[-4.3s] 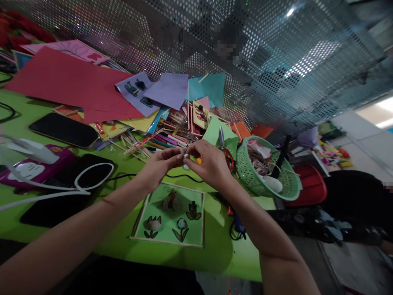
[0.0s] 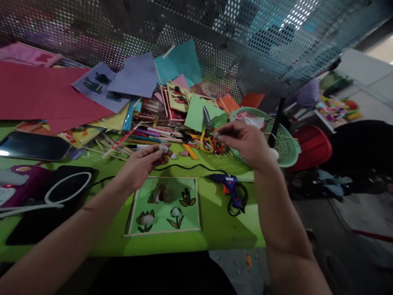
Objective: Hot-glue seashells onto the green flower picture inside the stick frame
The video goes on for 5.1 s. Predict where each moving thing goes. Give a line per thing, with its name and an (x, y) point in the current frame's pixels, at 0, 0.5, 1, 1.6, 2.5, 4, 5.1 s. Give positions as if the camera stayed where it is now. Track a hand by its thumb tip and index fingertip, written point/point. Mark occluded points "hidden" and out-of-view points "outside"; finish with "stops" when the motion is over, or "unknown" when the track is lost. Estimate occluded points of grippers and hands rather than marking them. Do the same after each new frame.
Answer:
small grey-white seashell: (164, 148) (171, 164) (173, 165) (174, 167) (172, 165) (178, 167) (178, 166)
small blue scrap: (216, 134) (177, 167) (179, 169) (181, 169) (184, 170) (182, 168) (180, 166)
left hand: (166, 151)/(169, 146) (175, 169)/(175, 166) (184, 172)/(179, 171) (185, 171)/(180, 173) (180, 169)/(178, 170) (183, 171)/(182, 164) (183, 169)/(183, 165)
right hand: (217, 138)/(216, 133) (175, 168)/(176, 163) (181, 172)/(180, 170) (184, 170)/(183, 173) (179, 171)/(179, 166) (182, 169)/(182, 168) (184, 170)/(183, 171)

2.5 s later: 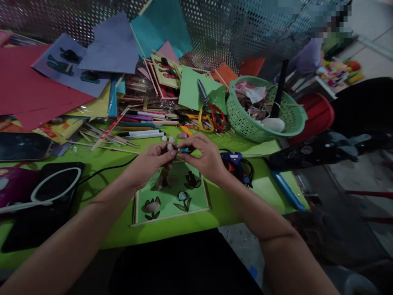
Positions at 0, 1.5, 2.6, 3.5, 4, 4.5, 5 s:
small grey-white seashell: (170, 147) (177, 148) (177, 147) (178, 149) stops
left hand: (179, 151)/(178, 152) (183, 151)/(181, 145) (183, 149)/(182, 146) (188, 155)/(181, 149) (184, 156)/(183, 152) (183, 151)/(181, 149) (184, 156)/(182, 153)
right hand: (178, 153)/(178, 147) (181, 151)/(182, 149) (184, 151)/(183, 152) (186, 151)/(184, 155) (187, 154)/(186, 156) (182, 153)/(183, 152) (184, 152)/(186, 154)

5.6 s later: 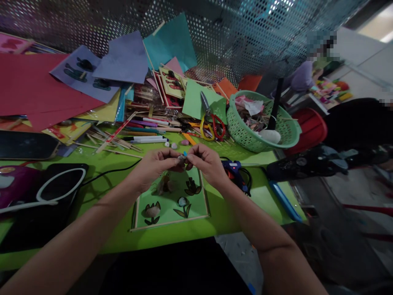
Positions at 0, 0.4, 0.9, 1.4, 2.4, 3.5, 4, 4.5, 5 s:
blue hot glue gun: (232, 167) (232, 167) (232, 167) (232, 167) (231, 168) (222, 155) (222, 160) stops
small blue scrap: (185, 154) (186, 154) (193, 148) hidden hidden hidden hidden hidden hidden
left hand: (186, 161)/(185, 160) (183, 161)/(183, 160) (184, 157)/(183, 150) (186, 163)/(183, 153) (184, 155)/(183, 146) (183, 154)/(182, 149) (185, 157)/(183, 152) stops
right hand: (186, 156)/(190, 159) (188, 154)/(191, 159) (195, 149)/(199, 148) (263, 200)/(266, 217) (233, 176)/(240, 173) (218, 162)/(212, 163) (213, 168)/(212, 171) stops

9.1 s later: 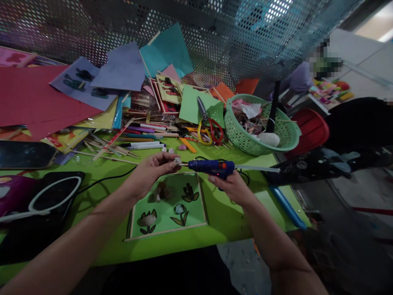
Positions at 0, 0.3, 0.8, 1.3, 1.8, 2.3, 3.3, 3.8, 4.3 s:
small grey-white seashell: (177, 161) (177, 160) (196, 186) (201, 193) (200, 194) hidden hidden (197, 196) (197, 196)
blue hot glue gun: (216, 168) (218, 165) (241, 157) (261, 165) (270, 167) (266, 164) (267, 164) (264, 164) (261, 163)
left hand: (180, 163)/(178, 158) (180, 162)/(178, 157) (200, 190)/(196, 184) (202, 196)/(200, 195) (201, 196)/(197, 194) (200, 196)/(197, 193) (199, 194)/(195, 195) (197, 193)/(198, 191) (199, 194)/(199, 195)
right hand: (206, 177)/(203, 173) (209, 174)/(209, 176) (230, 156)/(223, 163) (241, 161)/(232, 168) (247, 163)/(235, 170) (242, 162)/(234, 169) (246, 162)/(232, 167) (244, 161)/(233, 167) (240, 160)/(232, 166)

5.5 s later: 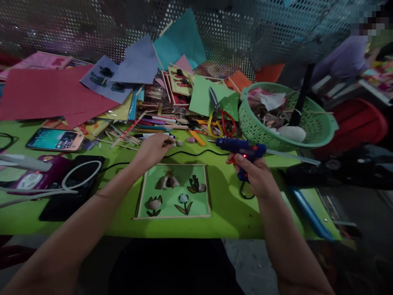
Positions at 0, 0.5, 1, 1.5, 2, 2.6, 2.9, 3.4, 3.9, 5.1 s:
blue hot glue gun: (244, 151) (230, 153) (228, 155) (227, 155) stops
left hand: (175, 145)/(176, 144) (170, 136)/(175, 132) (171, 137)/(174, 136) (169, 137)/(171, 137) (175, 145)/(176, 144) (175, 145)/(175, 144) (172, 140)/(176, 139) (174, 141)/(176, 140) (174, 141)/(176, 140) (179, 145)/(178, 141)
right hand: (235, 154)/(230, 160) (222, 155)/(229, 162) (233, 152)/(239, 158) (173, 141)/(183, 143) (178, 147)/(185, 153) (178, 148)/(184, 152) (176, 144)/(184, 150) (180, 144)/(185, 150) (179, 145)/(184, 151) (174, 141)/(186, 151)

